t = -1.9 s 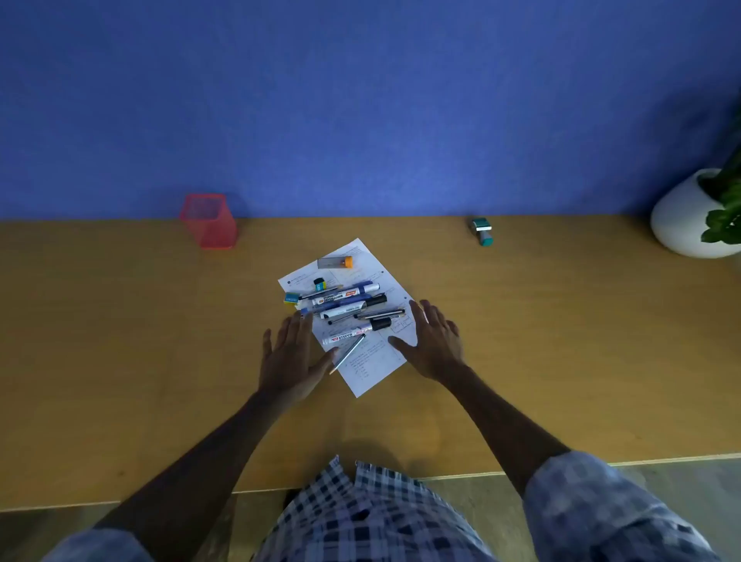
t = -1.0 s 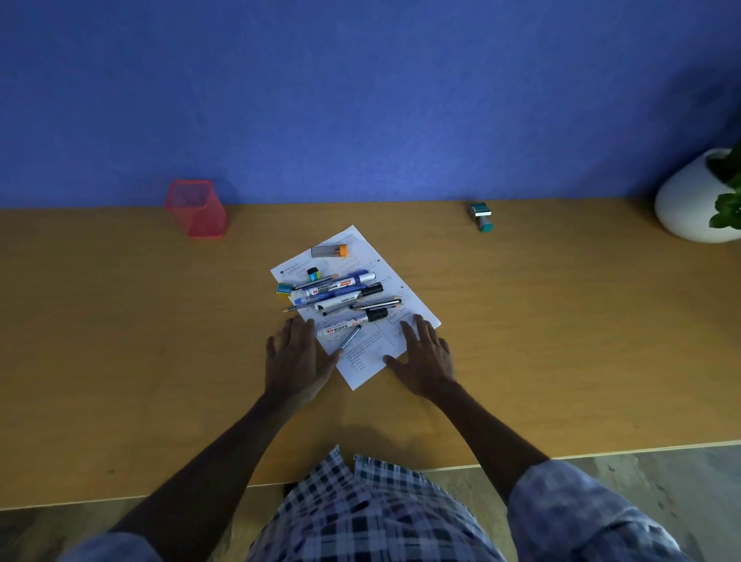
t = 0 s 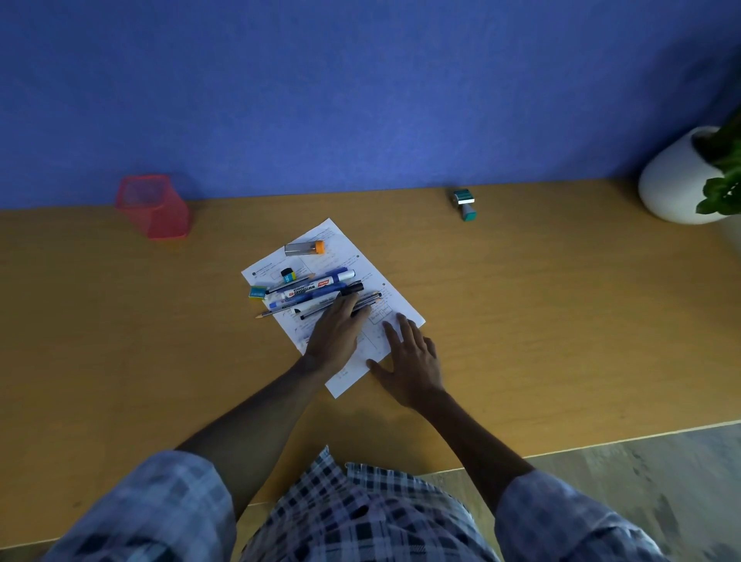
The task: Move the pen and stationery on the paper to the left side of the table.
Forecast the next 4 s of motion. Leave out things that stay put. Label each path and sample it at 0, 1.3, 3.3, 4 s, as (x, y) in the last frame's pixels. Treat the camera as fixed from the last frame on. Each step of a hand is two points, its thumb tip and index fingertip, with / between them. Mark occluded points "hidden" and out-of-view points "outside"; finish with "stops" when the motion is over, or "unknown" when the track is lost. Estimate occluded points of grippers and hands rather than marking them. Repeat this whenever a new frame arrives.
white marker with black cap: hidden (309, 332) (149, 368) (147, 363)
short black pencil: (361, 301) (351, 311) (186, 314) (180, 311)
striped black and silver pencil: (325, 350) (325, 350) (325, 350) (301, 358)
left hand: (357, 326)/(366, 305) (344, 326)/(358, 306) (209, 332)/(196, 312) (302, 362)/(300, 359)

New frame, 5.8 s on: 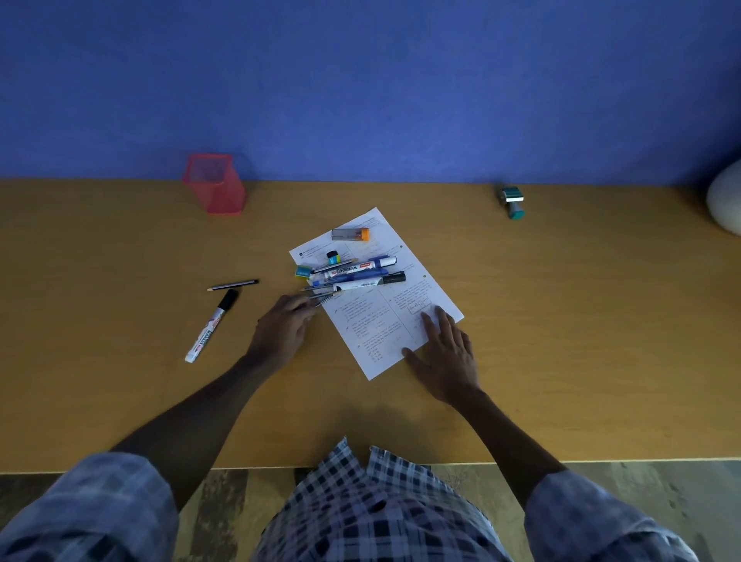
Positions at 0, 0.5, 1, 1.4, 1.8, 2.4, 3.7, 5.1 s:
small blue and yellow eraser: (303, 272) (303, 272) (303, 272) (303, 272) (303, 272) (303, 272) (276, 259) (250, 258)
white marker with black cap: (370, 282) (370, 282) (370, 282) (370, 282) (370, 282) (368, 281) (267, 296) (250, 325)
blue and white marker: (355, 268) (355, 268) (355, 268) (355, 268) (355, 268) (352, 275) (249, 305) (223, 325)
blue pen: (351, 277) (351, 277) (351, 277) (351, 277) (348, 279) (343, 283) hidden (235, 328)
striped black and silver pencil: (303, 305) (251, 307) (236, 311) (219, 317) stops
striped black and silver pencil: (310, 298) (257, 299) (233, 310) (210, 320) stops
short striped pencil: (320, 297) (269, 290) (255, 280) (253, 280) (253, 280) (253, 280) hidden hidden
thin dark blue pencil: (328, 284) (328, 284) (328, 284) (328, 284) (328, 284) (318, 292) (232, 333) hidden
left hand: (303, 321)/(314, 311) (257, 319)/(263, 307) (249, 312)/(249, 299) (340, 289)/(329, 272) (397, 295)/(393, 258) (372, 288)/(379, 265) (278, 293)/(269, 271) (353, 257)/(347, 227)

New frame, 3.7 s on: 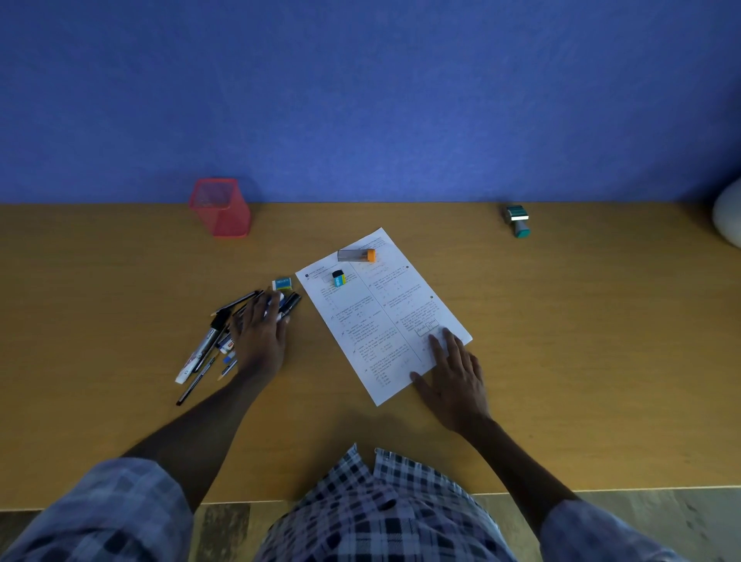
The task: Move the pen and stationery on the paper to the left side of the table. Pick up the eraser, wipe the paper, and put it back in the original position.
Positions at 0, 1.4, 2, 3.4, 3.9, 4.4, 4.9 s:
clear tube with orange cap: (357, 255) (357, 255) (369, 254) (267, 291) (259, 293) stops
small blue and yellow eraser: (282, 284) (247, 289) stops
white marker with black cap: (273, 322) (252, 354) stops
blue and white marker: (255, 330) (228, 351) stops
left hand: (284, 317)/(274, 295) (359, 279)/(352, 249) (364, 271)/(375, 245) (272, 301)/(264, 280) (345, 335)/(321, 307) (350, 357)/(330, 319) (337, 345)/(329, 305)
right hand: (415, 373)/(435, 337) (414, 371)/(436, 334) (413, 369)/(435, 336) (413, 370)/(434, 336) (434, 344)/(443, 316) (444, 359)/(444, 331) (437, 376)/(437, 349)

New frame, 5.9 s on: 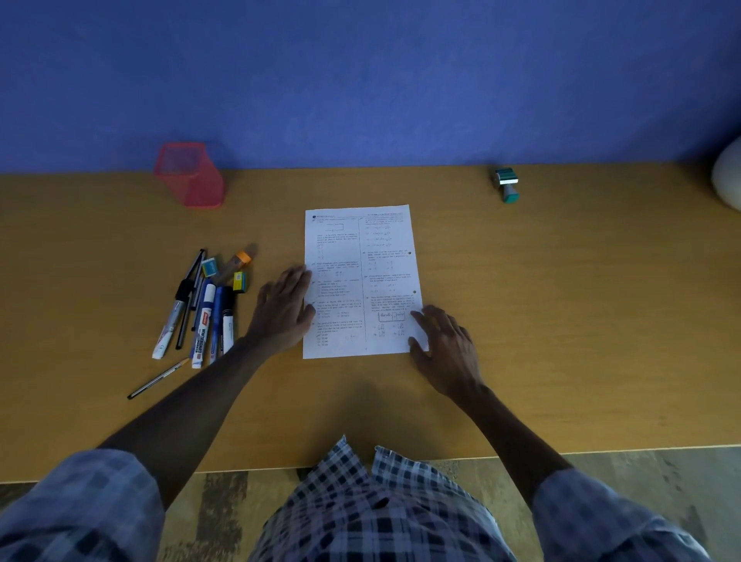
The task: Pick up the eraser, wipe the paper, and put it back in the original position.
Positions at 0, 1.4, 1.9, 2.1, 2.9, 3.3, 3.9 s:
teal and grey stamp-like eraser: (507, 184) (507, 184) (508, 182) (510, 185) (528, 201) (564, 209) (521, 237)
left hand: (312, 305)/(305, 270) (324, 293)/(312, 267) (326, 294)/(314, 265) (325, 294)/(313, 266) (320, 301)/(314, 266) stops
right hand: (411, 342)/(416, 314) (493, 208)/(523, 191) (511, 192)/(522, 191) (514, 189)/(521, 195) (536, 210)/(533, 216) (541, 215)/(536, 213) (521, 240)/(502, 238)

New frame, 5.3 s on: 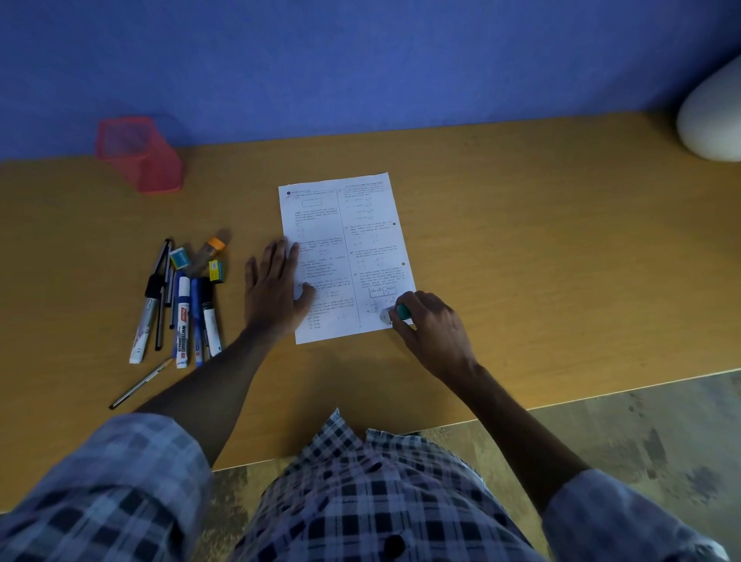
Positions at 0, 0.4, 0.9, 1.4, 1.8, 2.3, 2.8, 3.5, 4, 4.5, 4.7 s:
teal and grey stamp-like eraser: (397, 313) (395, 313) (394, 313) (391, 315) (392, 316) (392, 315) (395, 319) (502, 263) (546, 214) (508, 168) (501, 155)
right hand: (393, 310)/(401, 309) (391, 309)/(399, 310) (389, 311)/(395, 310) (393, 308)/(395, 315) (394, 312)/(399, 318) (395, 315)/(397, 318) (394, 310)/(400, 314) (500, 248)/(506, 264) (543, 205)/(544, 226) (521, 181)/(506, 184) (504, 169)/(501, 170)

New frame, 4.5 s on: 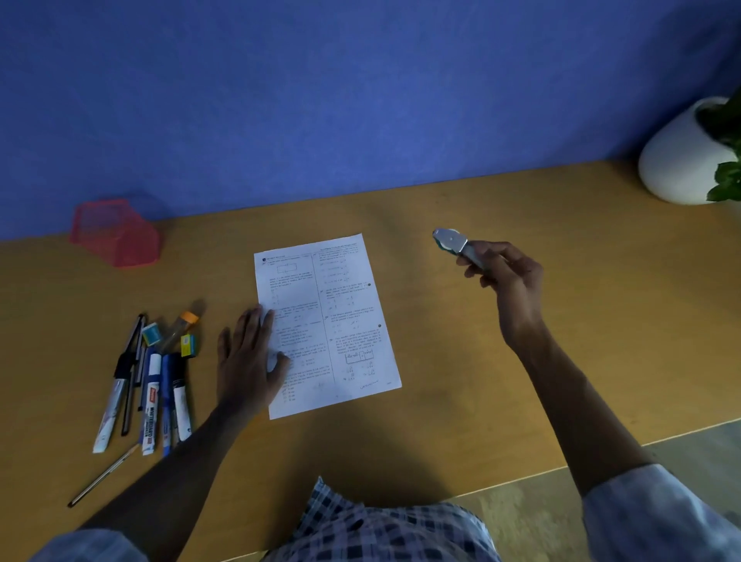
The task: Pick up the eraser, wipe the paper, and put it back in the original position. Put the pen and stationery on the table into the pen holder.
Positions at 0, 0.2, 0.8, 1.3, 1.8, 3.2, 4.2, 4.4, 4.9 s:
teal and grey stamp-like eraser: (461, 247) (458, 228) (458, 210) (453, 209) (450, 196) (443, 205) stops
blue and white marker: (152, 403) (152, 403) (152, 403) (152, 403) (152, 403) (152, 403) (152, 403) (149, 404) (151, 425)
left hand: (285, 352)/(270, 314) (283, 353)/(270, 314) (282, 354)/(269, 313) (282, 354)/(269, 313) (283, 354)/(268, 312) (212, 359)/(203, 332) (158, 375)/(153, 354) (159, 374)/(155, 342) (152, 375)/(158, 362)
right hand: (479, 252)/(466, 254) (465, 236)/(464, 236) (452, 219)/(467, 213) (457, 217)/(462, 215) (450, 208)/(459, 205) (344, 289)/(348, 278) (189, 371)/(192, 357) (169, 371)/(172, 353) (159, 372)/(169, 358)

